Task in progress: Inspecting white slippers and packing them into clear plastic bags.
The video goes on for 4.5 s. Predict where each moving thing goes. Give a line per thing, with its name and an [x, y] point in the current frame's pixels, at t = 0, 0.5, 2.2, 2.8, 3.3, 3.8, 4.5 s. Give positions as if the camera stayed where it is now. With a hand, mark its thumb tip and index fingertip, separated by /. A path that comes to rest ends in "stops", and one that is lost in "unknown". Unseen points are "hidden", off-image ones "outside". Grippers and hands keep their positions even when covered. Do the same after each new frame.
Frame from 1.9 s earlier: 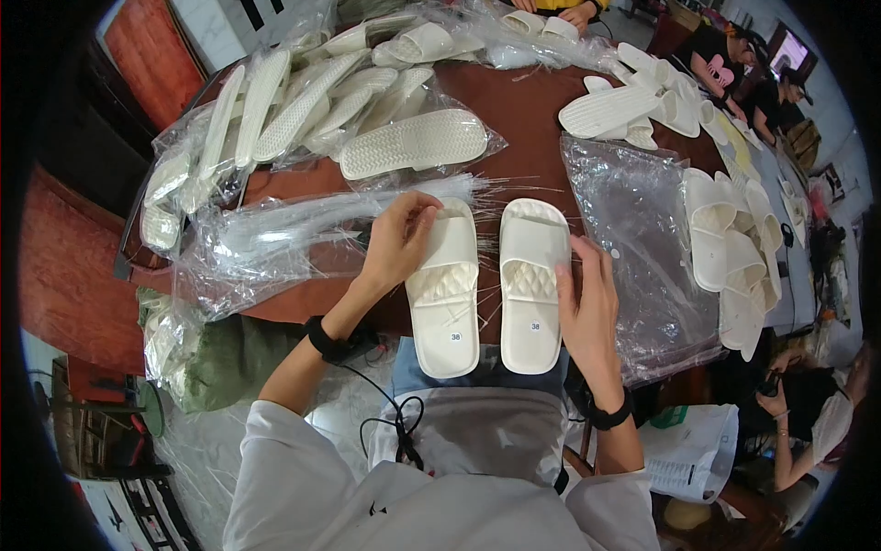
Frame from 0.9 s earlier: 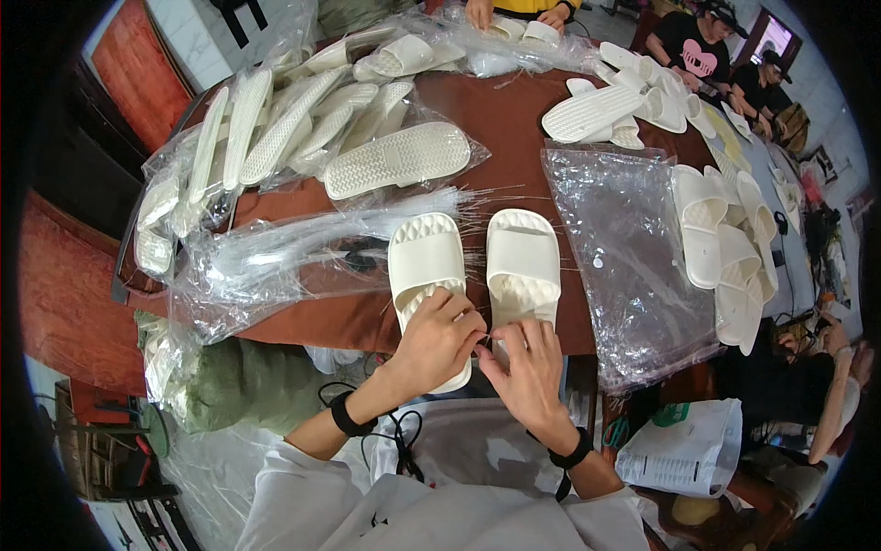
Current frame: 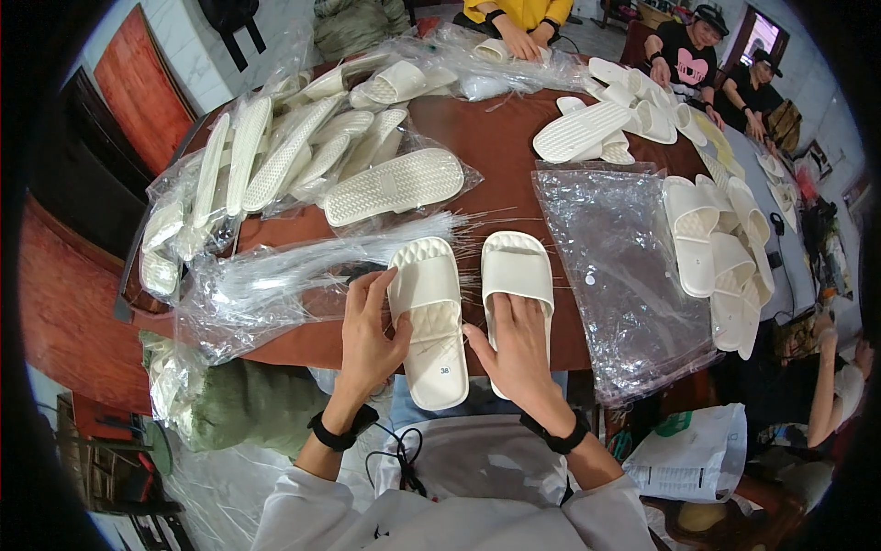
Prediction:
white slipper, size 38: [429, 322] [462, 334] [690, 233] [679, 228] stops
white slipper, size 38: [518, 311] [528, 304] [717, 218] [707, 205] stops
white slipper, size 42: [290, 152] [290, 152] [290, 152] [290, 152] [290, 152] [289, 151] [294, 59]
clear plastic slipper bag: [295, 157] [295, 157] [295, 157] [295, 157] [295, 157] [293, 155] [285, 106]
left hand: [398, 317]/[393, 272] [432, 329]/[429, 287] [609, 353]/[617, 316] [547, 338]/[551, 317] [370, 225]/[361, 185] [296, 212]/[295, 171] [204, 113]/[202, 89]
right hand: [471, 328]/[495, 292] [486, 324]/[504, 300] [697, 209]/[705, 195] [562, 310]/[562, 282] [469, 317]/[474, 285] [480, 315]/[476, 303] [477, 315]/[474, 303]

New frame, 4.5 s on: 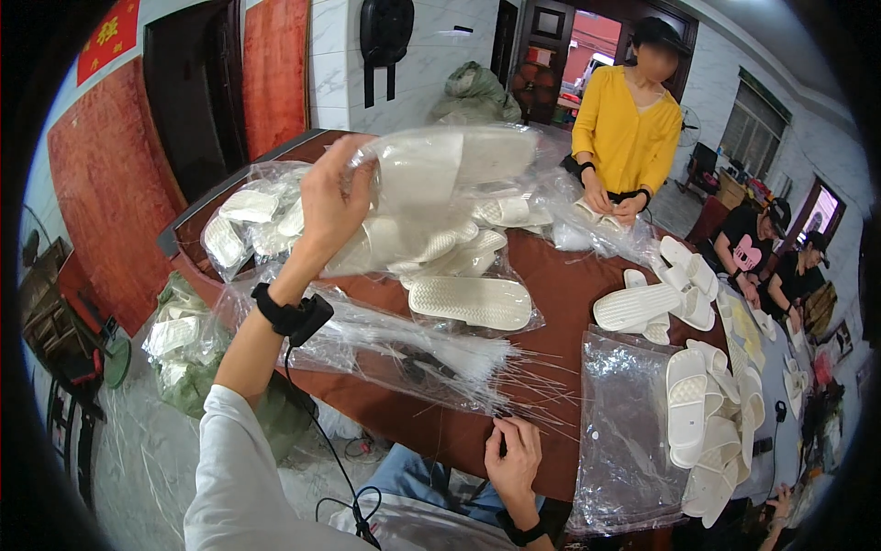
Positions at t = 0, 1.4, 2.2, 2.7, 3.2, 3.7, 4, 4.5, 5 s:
white slipper, size 42: [452, 160] [469, 356] [476, 364] [478, 372] [484, 372] [498, 377] [498, 377] [497, 380] [477, 386]
white slipper, size 42: [392, 241] [424, 421] [422, 428] [420, 428] [420, 427] [429, 427] [433, 428] [431, 426] [427, 433]
clear plastic slipper bag: [429, 197] [455, 388] [459, 398] [463, 412] [465, 407] [473, 407] [472, 406] [474, 411] [463, 415]
left hand: [366, 162]/[374, 141] [420, 311]/[425, 315] [427, 317]/[429, 324] [436, 315]/[438, 320] [427, 308]/[438, 312] [445, 313]/[456, 313] [456, 314]/[462, 318] [458, 313]/[468, 312] [447, 311]/[447, 295]
right hand: [497, 431]/[499, 421] [504, 455]/[527, 446] [480, 430]/[505, 421] [546, 491]/[553, 483] [540, 459]/[554, 447] [542, 455]/[557, 443] [502, 447]/[535, 429] [551, 431]/[551, 428] [537, 450]/[534, 436]

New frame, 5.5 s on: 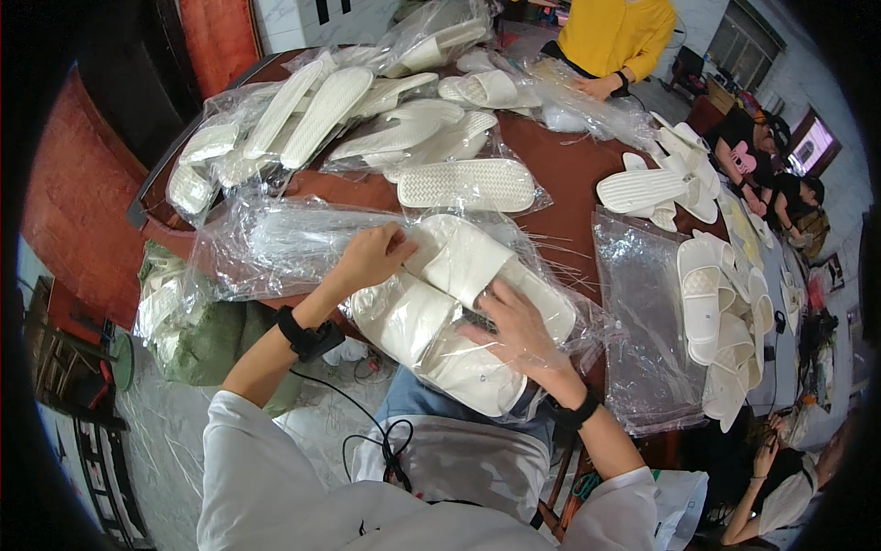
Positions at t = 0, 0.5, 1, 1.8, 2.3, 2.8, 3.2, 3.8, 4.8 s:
white slipper, size 42: [493, 278] [497, 285] [562, 308] [569, 307] [566, 316] stops
white slipper, size 42: [435, 342] [438, 341] [493, 339] [502, 323] stops
clear plastic slipper bag: [471, 314] [468, 311] [296, 285] [367, 361] [448, 376] [470, 367] [502, 390] [500, 358] [561, 319]
left hand: [414, 245]/[397, 245] [370, 206]/[371, 216] [170, 213]/[184, 202] [329, 252]/[337, 257] [486, 279]/[480, 298] [485, 297]/[489, 276] [565, 323]/[575, 310] [544, 245]/[546, 233] [483, 205]/[469, 217]
right hand: [464, 330]/[471, 293] [477, 333]/[483, 305] [537, 326]/[547, 320] [548, 357]/[546, 333] [554, 328]/[557, 305] [580, 333]/[582, 319] [582, 337]/[587, 324] [591, 405]/[583, 404] [635, 416]/[632, 416]

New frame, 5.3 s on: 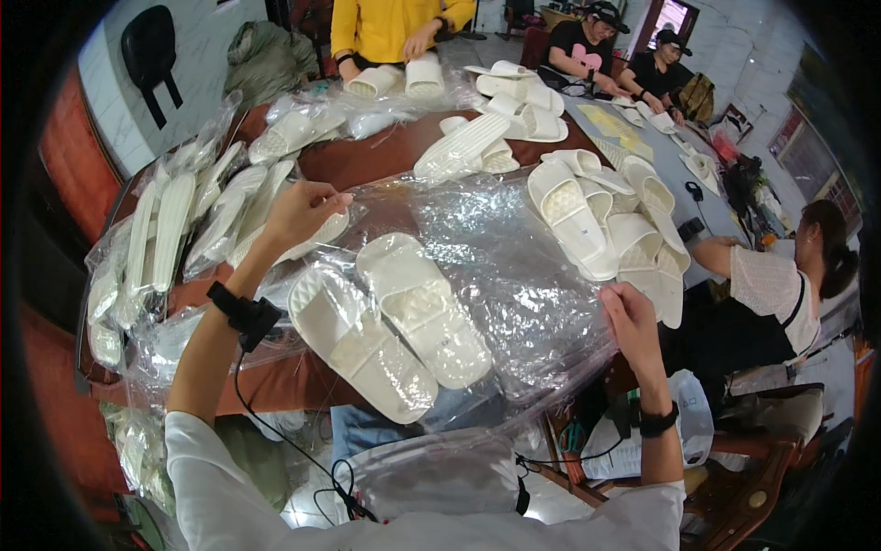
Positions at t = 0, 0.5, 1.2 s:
clear plastic slipper bag: [461, 296] [506, 284] [502, 281]
left hand: [346, 199]/[333, 213] [400, 192]/[383, 188] [450, 351]/[466, 281]
right hand: [608, 291]/[600, 299] [591, 265]/[608, 259] [573, 250]/[611, 249]

